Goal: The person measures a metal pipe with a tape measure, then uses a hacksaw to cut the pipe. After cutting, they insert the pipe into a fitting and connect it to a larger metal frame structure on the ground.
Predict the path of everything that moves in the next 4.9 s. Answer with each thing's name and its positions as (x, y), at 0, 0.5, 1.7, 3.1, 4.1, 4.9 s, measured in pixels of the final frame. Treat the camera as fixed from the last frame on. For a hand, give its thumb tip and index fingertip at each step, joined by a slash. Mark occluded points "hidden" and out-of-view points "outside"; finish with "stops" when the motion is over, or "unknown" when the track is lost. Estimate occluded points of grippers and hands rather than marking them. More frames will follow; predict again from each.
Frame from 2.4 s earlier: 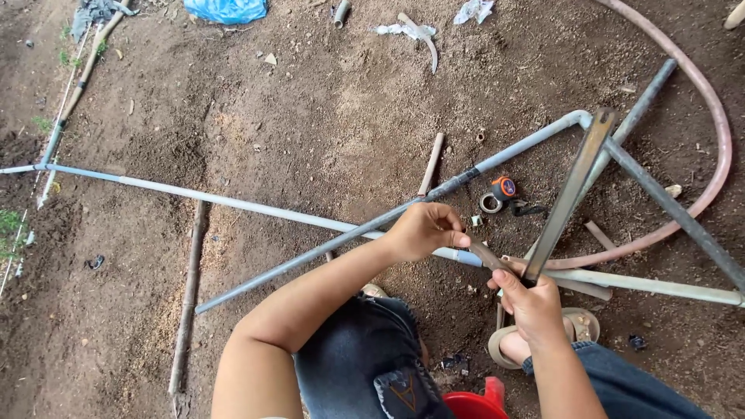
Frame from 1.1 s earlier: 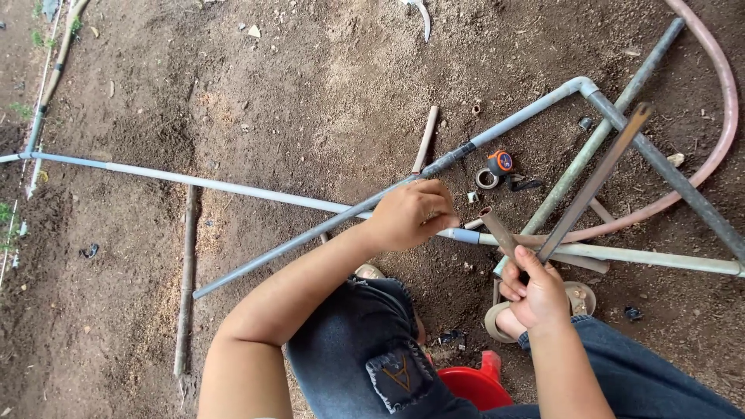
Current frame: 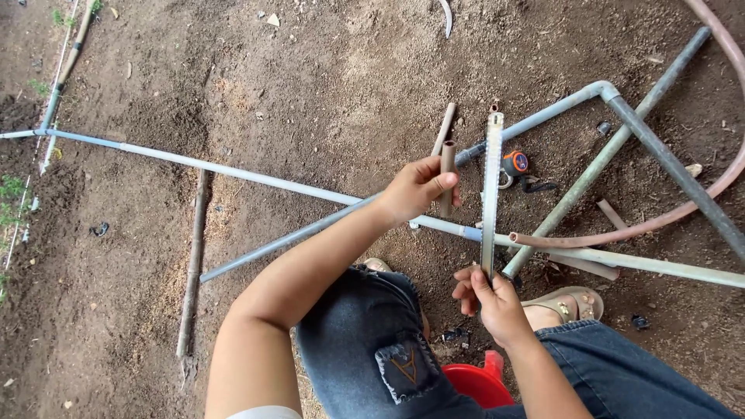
hacksaw blade with taped handle: (491, 196) (487, 200) (489, 175) stops
short brownish pipe piece: (446, 178) (448, 177) (464, 202) (510, 216) (522, 209) (534, 217)
left hand: (455, 178)/(456, 181) (461, 192)/(449, 195) (464, 208)/(457, 205) (522, 221)/(515, 212) (541, 220)/(535, 211) (547, 229)/(517, 227)
right hand: (475, 273)/(456, 280) (478, 274)/(460, 281) (481, 217)/(487, 205) (512, 227)/(514, 223) (517, 226)/(497, 232) (518, 231)/(514, 235)

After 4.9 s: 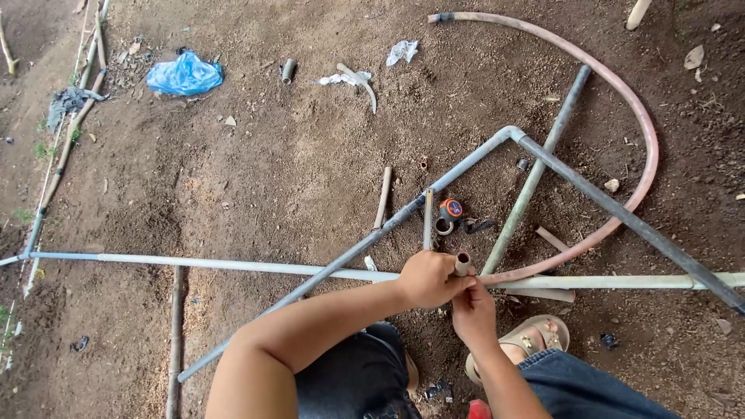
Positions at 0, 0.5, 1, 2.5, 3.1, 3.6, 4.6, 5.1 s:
short brownish pipe piece: (462, 270) (459, 265) (451, 265) (453, 265) (444, 273) (460, 261) (475, 342) (477, 374)
left hand: (472, 280)/(446, 283) (466, 257)/(453, 246) (446, 254)/(425, 249) (470, 278)/(469, 255) (460, 258)/(477, 257) (463, 261)/(458, 251) (488, 365)/(475, 354) (478, 402)/(463, 379)
right hand: (454, 285)/(452, 289) (456, 278)/(453, 274) (456, 278)/(461, 272) (469, 269)/(468, 268) (474, 273)/(472, 276) (472, 272)/(468, 281) (499, 370)/(506, 371) (491, 389)/(503, 408)

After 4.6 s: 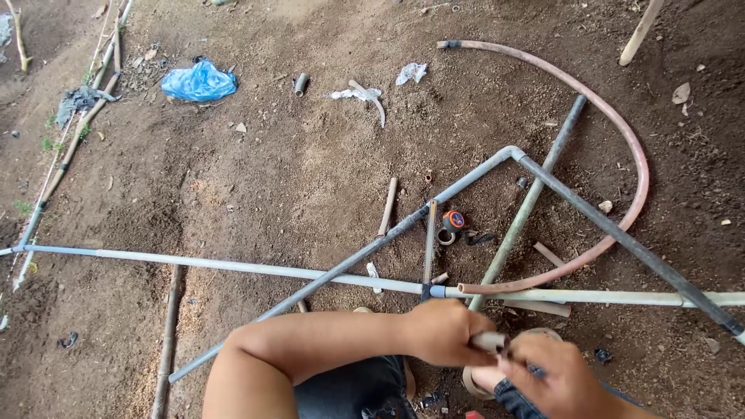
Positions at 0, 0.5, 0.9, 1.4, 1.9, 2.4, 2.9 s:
short brownish pipe piece: (480, 340) (481, 372) (468, 377) (500, 250) (496, 257) (487, 263) (348, 231)
left hand: (492, 362)/(479, 352) (483, 395)/(468, 374) (457, 405)/(448, 391) (476, 267)/(481, 243) (477, 273)/(473, 252) (472, 279)/(468, 257) (352, 242)/(344, 246)
right hand: (503, 366)/(509, 368) (494, 388)/(505, 408) (480, 402)/(503, 411) (540, 262)/(533, 268) (538, 269)/(525, 271) (522, 283)/(518, 283) (554, 286)/(562, 261)

